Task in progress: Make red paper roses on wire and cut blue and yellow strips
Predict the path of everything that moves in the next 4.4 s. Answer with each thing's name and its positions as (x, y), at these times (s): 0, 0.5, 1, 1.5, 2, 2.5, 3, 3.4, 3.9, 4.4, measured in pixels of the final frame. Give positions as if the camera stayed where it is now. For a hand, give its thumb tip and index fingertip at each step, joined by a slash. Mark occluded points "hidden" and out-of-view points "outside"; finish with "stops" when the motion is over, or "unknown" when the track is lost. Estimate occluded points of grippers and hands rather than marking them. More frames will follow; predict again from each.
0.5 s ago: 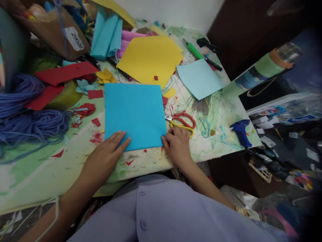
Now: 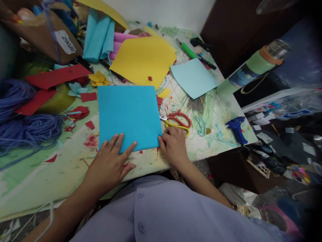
left hand: (133, 161)/(134, 143) (132, 163)/(134, 144) (133, 163)/(134, 144) (151, 163)/(154, 142) (151, 163)/(154, 144) (135, 164)/(130, 139) (115, 167)/(109, 140) (111, 165)/(105, 140) (129, 155)/(126, 135) (143, 145)/(152, 136)
right hand: (159, 137)/(161, 142) (159, 137)/(162, 138) (162, 138)/(162, 141) (162, 138)/(162, 141) (155, 142)/(158, 129) (149, 165)/(154, 135) (152, 162)/(156, 136) (138, 173)/(140, 141) (150, 156)/(155, 134) (181, 133)/(174, 117)

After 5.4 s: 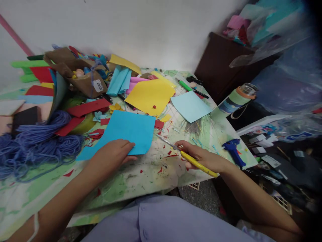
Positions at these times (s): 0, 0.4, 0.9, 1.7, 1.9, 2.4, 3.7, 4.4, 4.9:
bright blue paper sheet: (127, 133) (127, 136) (129, 135) (133, 137) (134, 138) (135, 139) (136, 141) (137, 145) (136, 146)
scissors with red and yellow handles: (184, 154) (179, 165) (180, 163) (175, 167) (176, 167) (175, 166) (173, 166) (172, 166) (172, 164)
right hand: (181, 167)/(173, 150) (176, 178)/(169, 156) (178, 176)/(170, 155) (177, 179)/(164, 169) (179, 178)/(168, 174) (177, 175)/(171, 175) (177, 176)/(168, 177) (176, 174)/(172, 178) (175, 175)/(168, 175)

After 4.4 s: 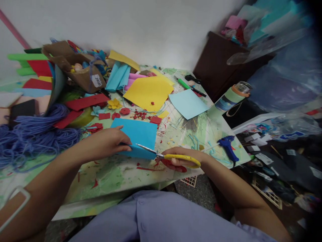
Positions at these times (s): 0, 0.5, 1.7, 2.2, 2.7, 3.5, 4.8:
bright blue paper sheet: (134, 138) (134, 139) hidden (135, 143) (133, 146) (131, 151) (133, 155)
scissors with red and yellow handles: (168, 158) (168, 157) (164, 156) stops
right hand: (171, 163)/(167, 168) (170, 164)/(164, 166) (167, 162)/(168, 165) (164, 162)/(166, 164) (167, 163)/(166, 164) (164, 160)/(164, 163) (169, 160)/(161, 162)

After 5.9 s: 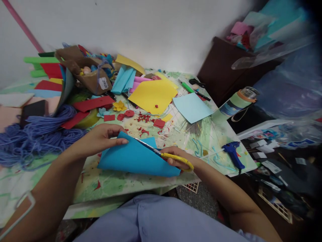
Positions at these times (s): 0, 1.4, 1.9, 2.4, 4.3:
bright blue paper sheet: (137, 157) (139, 159) (139, 159) (134, 151) (138, 127)
scissors with red and yellow handles: (165, 156) (162, 154) (160, 151) (179, 135) (181, 136)
bright blue paper strip: hidden hidden hidden (139, 128) (153, 112)
left hand: (129, 141)/(128, 140) (138, 144)/(134, 146) (138, 143)/(130, 146) (122, 131)/(119, 133) (108, 156)/(115, 155)
right hand: (169, 163)/(167, 163) (166, 159)/(163, 160) (162, 158)/(163, 159) (173, 139)/(174, 130) (168, 146)/(162, 146)

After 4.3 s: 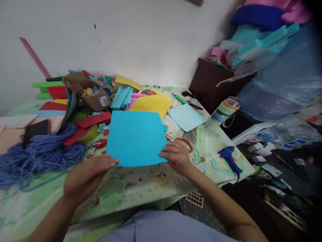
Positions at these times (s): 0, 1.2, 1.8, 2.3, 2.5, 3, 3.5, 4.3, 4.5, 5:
bright blue paper sheet: (136, 138) (139, 146) stops
left hand: (108, 168)/(115, 168) (121, 160)/(119, 163) (122, 162)/(120, 166) (124, 163)/(121, 167) (122, 164)/(119, 166) (127, 168)/(142, 164) (140, 175)/(142, 164) (144, 185)/(149, 166) (144, 184)/(149, 166) (135, 185)/(143, 166)
right hand: (165, 154)/(159, 155) (155, 154)/(160, 161) (155, 156)/(161, 163) (154, 158)/(161, 162) (154, 159)/(161, 161) (154, 160)/(160, 158) (154, 159)/(160, 157) (158, 156)/(161, 158) (149, 164)/(151, 152) (153, 176)/(156, 154)

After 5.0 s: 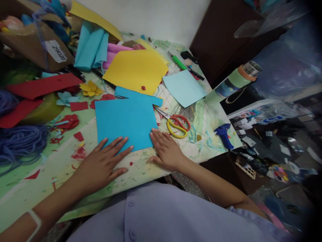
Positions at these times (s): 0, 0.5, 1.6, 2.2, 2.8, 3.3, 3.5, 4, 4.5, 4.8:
bright blue paper sheet: (126, 125) (128, 125) (119, 118) (121, 120) (127, 116) (128, 121) (128, 122) (128, 121) (132, 125) (135, 127)
scissors with red and yellow handles: (173, 122) (174, 121) (181, 134) (172, 149) (174, 142) (174, 143) (173, 143) (173, 141) (172, 144) (169, 143)
left hand: (127, 168)/(134, 148) (141, 150)/(140, 137) (128, 137)/(128, 124) (128, 137)/(129, 127) (142, 135)/(140, 135) (142, 135)/(136, 138) (140, 136)/(133, 138) (135, 134)/(133, 134) (131, 135)/(127, 137) (131, 136)/(125, 138)
right hand: (147, 159)/(149, 134) (167, 136)/(164, 123) (180, 145)/(178, 121) (169, 160)/(163, 133) (180, 153)/(168, 152) (180, 152)/(169, 157) (178, 152)/(163, 151) (175, 151)/(162, 147) (177, 153)/(174, 155) (173, 152)/(175, 154)

